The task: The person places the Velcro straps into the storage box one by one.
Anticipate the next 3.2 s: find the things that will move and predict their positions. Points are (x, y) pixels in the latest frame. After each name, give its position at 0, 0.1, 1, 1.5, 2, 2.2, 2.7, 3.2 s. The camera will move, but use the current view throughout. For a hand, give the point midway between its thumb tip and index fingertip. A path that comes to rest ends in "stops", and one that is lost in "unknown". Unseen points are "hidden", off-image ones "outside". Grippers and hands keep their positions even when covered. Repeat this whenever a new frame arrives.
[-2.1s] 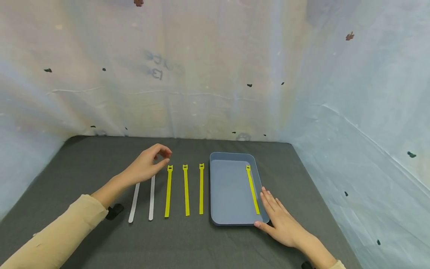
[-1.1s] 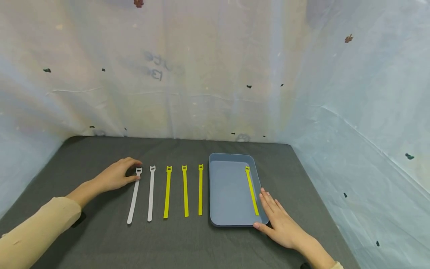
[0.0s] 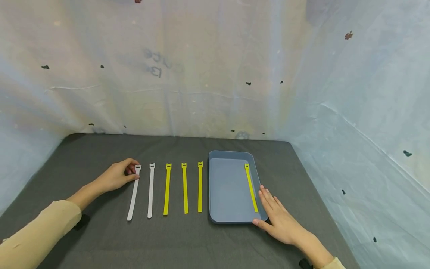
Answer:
white Velcro strap: (134, 192) (135, 193) (134, 191) (131, 189) (142, 185) (150, 181) (170, 169) (190, 164)
left hand: (135, 171) (135, 171) (134, 166) (134, 162) (142, 154) (150, 150) (166, 138) (184, 135)

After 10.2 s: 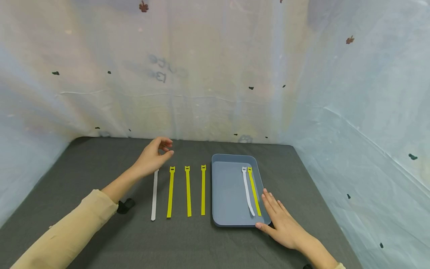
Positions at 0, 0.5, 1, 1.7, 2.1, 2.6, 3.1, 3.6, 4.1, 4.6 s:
left hand: (169, 147) (153, 158) (153, 170) (153, 173) (153, 174) (153, 175) (152, 174) (153, 172) (153, 168) (153, 165)

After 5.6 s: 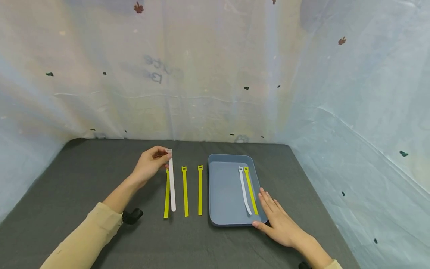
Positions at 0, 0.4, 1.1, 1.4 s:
white Velcro strap: (172, 181) (187, 180) (211, 182) (220, 182)
left hand: (167, 156) (182, 155) (207, 156) (218, 158)

